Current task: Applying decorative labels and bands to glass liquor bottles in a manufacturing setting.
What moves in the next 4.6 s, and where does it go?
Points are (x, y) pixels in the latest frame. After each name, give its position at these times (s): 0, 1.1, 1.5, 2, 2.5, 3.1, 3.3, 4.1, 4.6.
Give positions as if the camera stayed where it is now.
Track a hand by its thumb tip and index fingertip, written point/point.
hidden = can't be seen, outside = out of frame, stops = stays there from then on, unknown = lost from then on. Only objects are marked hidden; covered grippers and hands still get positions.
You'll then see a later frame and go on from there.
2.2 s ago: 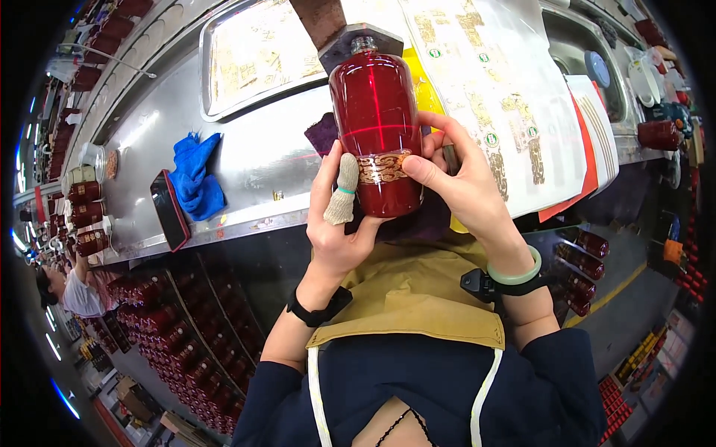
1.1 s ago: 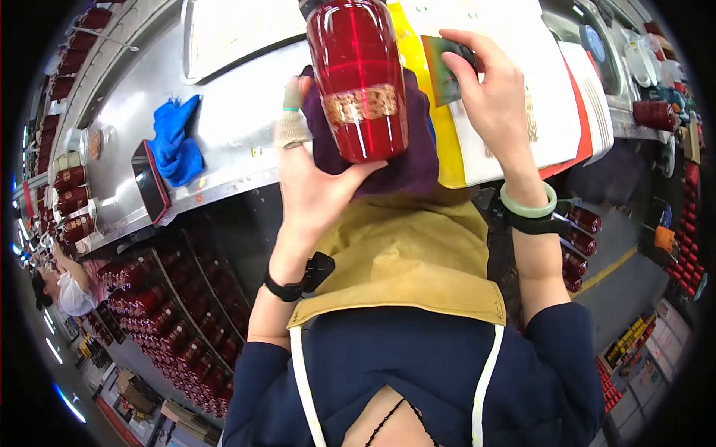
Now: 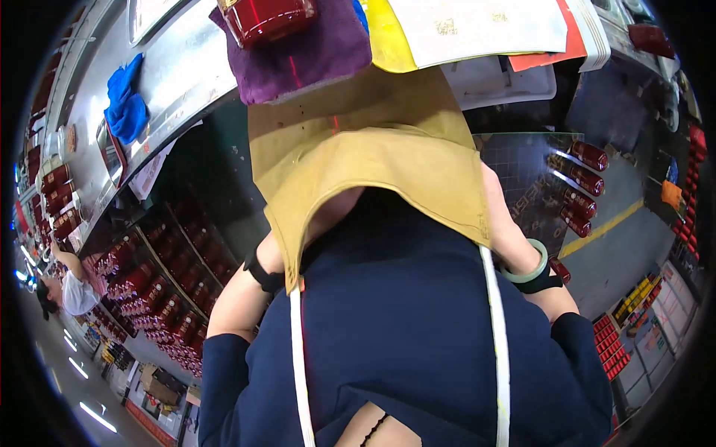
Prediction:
left hand: (353, 214)/(352, 198) (421, 216)/(423, 180) (407, 211)/(408, 171) (303, 265)/(320, 225) (127, 287)/(138, 267) (346, 133)/(348, 124) (388, 158)/(387, 150) (406, 199)/(395, 165) (398, 200)/(392, 144)
right hand: (444, 187)/(439, 158) (439, 224)/(435, 187) (437, 225)/(435, 185) (530, 197)/(529, 182) (592, 165)/(581, 156) (400, 217)/(391, 199) (410, 176)/(406, 164) (444, 189)/(438, 161) (424, 197)/(415, 154)

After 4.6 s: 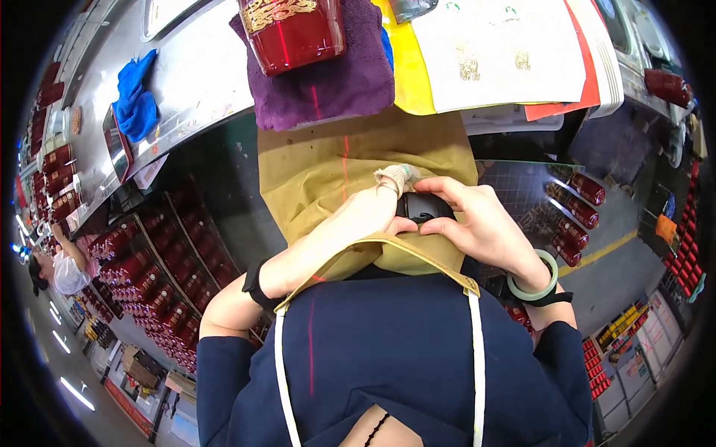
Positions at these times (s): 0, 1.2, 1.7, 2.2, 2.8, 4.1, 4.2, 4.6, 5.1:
left hand: (399, 228)/(399, 173) (291, 242)/(284, 212) (390, 209)/(391, 186) (392, 228)/(402, 194) (390, 230)/(391, 182) (348, 190)/(340, 151) (293, 171)/(277, 145) (302, 177)/(280, 141) (297, 175)/(274, 144)
right hand: (425, 231)/(421, 189) (447, 214)/(437, 196) (415, 233)/(416, 198) (412, 226)/(417, 203) (413, 225)/(419, 200) (428, 204)/(424, 168) (431, 193)/(426, 161) (418, 176)/(415, 145) (418, 182)/(415, 158)

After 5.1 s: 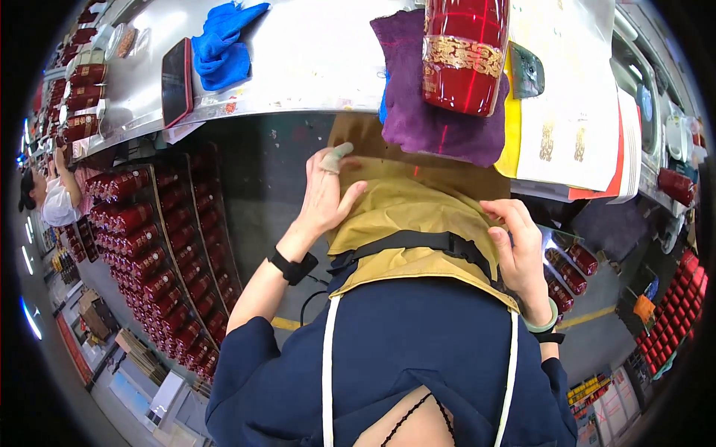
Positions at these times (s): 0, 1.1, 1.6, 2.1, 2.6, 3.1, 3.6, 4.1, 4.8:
dark green rubber squeegee: (526, 72) (526, 72) (525, 72) (538, 60) (544, 91) (521, 103) (525, 92) (526, 89) (497, 98)
left hand: (360, 185)/(350, 149) (379, 63)/(379, 40) (442, 138)/(399, 25) (455, 115)/(411, 21) (474, 121)/(420, 18) (461, 87)/(410, 22) (452, 72)/(413, 16) (453, 77)/(412, 16) (439, 67)/(407, 16)
right hand: (487, 226)/(486, 206) (527, 184)/(522, 165) (534, 68)/(540, 52) (533, 58)/(537, 48) (554, 79)/(554, 59) (474, 101)/(495, 83) (483, 81)/(493, 69) (528, 95)/(540, 67) (506, 141)/(500, 117)

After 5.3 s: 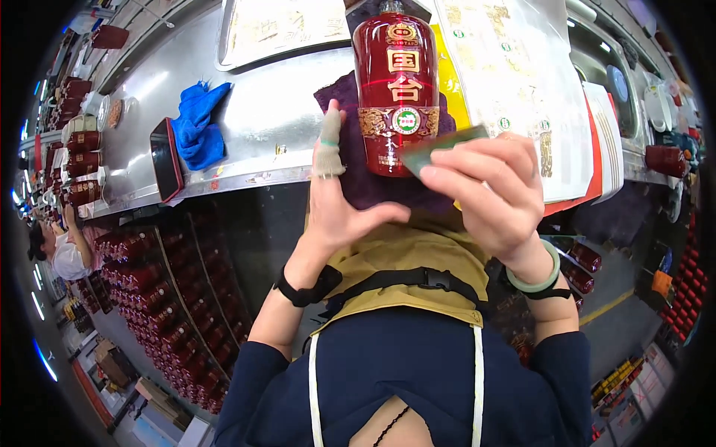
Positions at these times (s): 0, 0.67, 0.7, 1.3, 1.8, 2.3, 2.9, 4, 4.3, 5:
dark green rubber squeegee: (441, 151) (471, 129) (468, 128) (467, 129) (456, 143) (420, 139) (416, 56) (425, 111) (423, 45) (388, 203)
left hand: (411, 211)/(344, 108) (407, 131)/(349, 73) (404, 125)/(349, 70) (374, 113)/(356, 73) (389, 166)/(364, 101) (390, 167)/(365, 109) (404, 170)/(355, 100) (392, 172)/(356, 99) (404, 173)/(354, 87) (400, 173)/(350, 89)
right hand: (448, 191)/(437, 164) (431, 124)/(443, 115) (426, 124)/(441, 116) (428, 124)/(441, 116) (464, 132)/(465, 112) (420, 127)/(426, 109) (419, 93)/(415, 77) (441, 144)/(430, 125) (433, 75)/(436, 54) (424, 201)/(404, 197)

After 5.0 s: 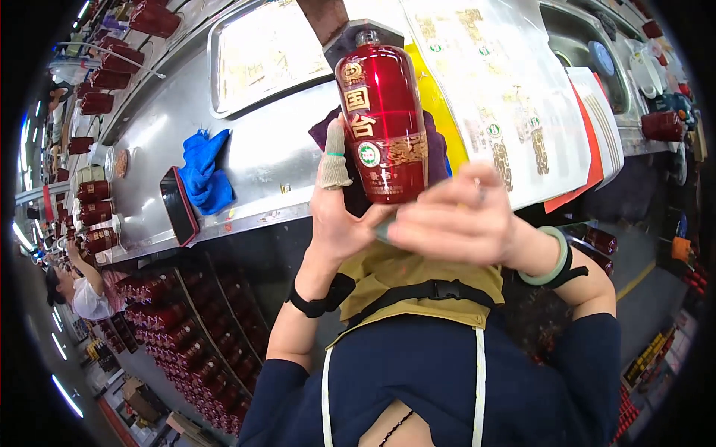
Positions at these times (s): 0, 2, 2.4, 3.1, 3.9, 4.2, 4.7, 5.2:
dark green rubber squeegee: (387, 230) (456, 158) (448, 172) (443, 162) (445, 159) (452, 158) (456, 136) (421, 161)
left hand: (399, 196)/(339, 124) (400, 199)/(346, 135) (402, 202)/(343, 137) (377, 150)/(336, 107) (397, 155)/(346, 104) (402, 154)/(347, 99) (416, 199)/(372, 126) (385, 188)/(345, 128)
right hand: (421, 223)/(400, 224) (439, 154)/(447, 131) (441, 167)/(443, 153) (417, 156)/(438, 141) (416, 153)/(439, 140) (427, 149)/(446, 140) (459, 125)/(466, 99) (424, 206)/(408, 193)

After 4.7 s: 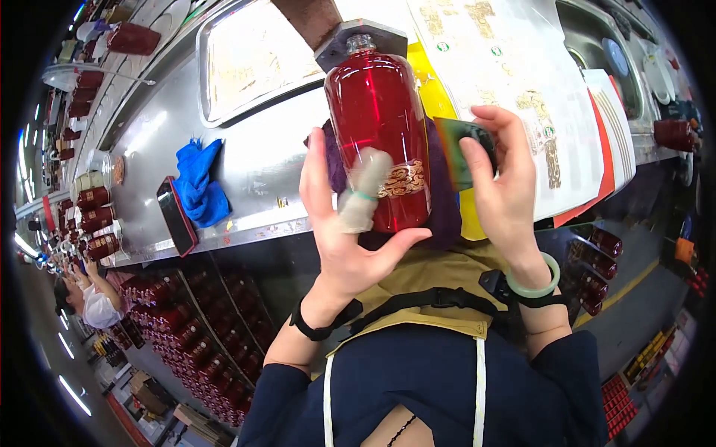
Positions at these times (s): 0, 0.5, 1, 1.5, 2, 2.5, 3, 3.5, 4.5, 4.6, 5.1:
dark green rubber squeegee: (464, 152) (425, 188) (420, 234) (456, 153) (469, 155) (413, 191) (413, 186) (377, 129) (410, 224) (393, 273) (436, 194)
left hand: (419, 221)/(370, 148) (387, 204)/(342, 144) (392, 202)/(401, 169) (402, 199)/(333, 139) (404, 209)/(351, 150) (395, 197)/(334, 143) (401, 205)/(350, 152) (405, 205)/(314, 158) (388, 206)/(336, 149) (389, 208)/(335, 147) (382, 212)/(387, 194)
right hand: (468, 140)/(477, 111) (427, 236)/(410, 225) (445, 234)/(438, 227) (459, 130)/(462, 117) (473, 135)/(469, 122) (441, 214)/(423, 210) (445, 207)/(432, 194) (422, 155)/(405, 146) (428, 243)/(409, 248) (424, 260)/(404, 265) (441, 186)/(453, 156)

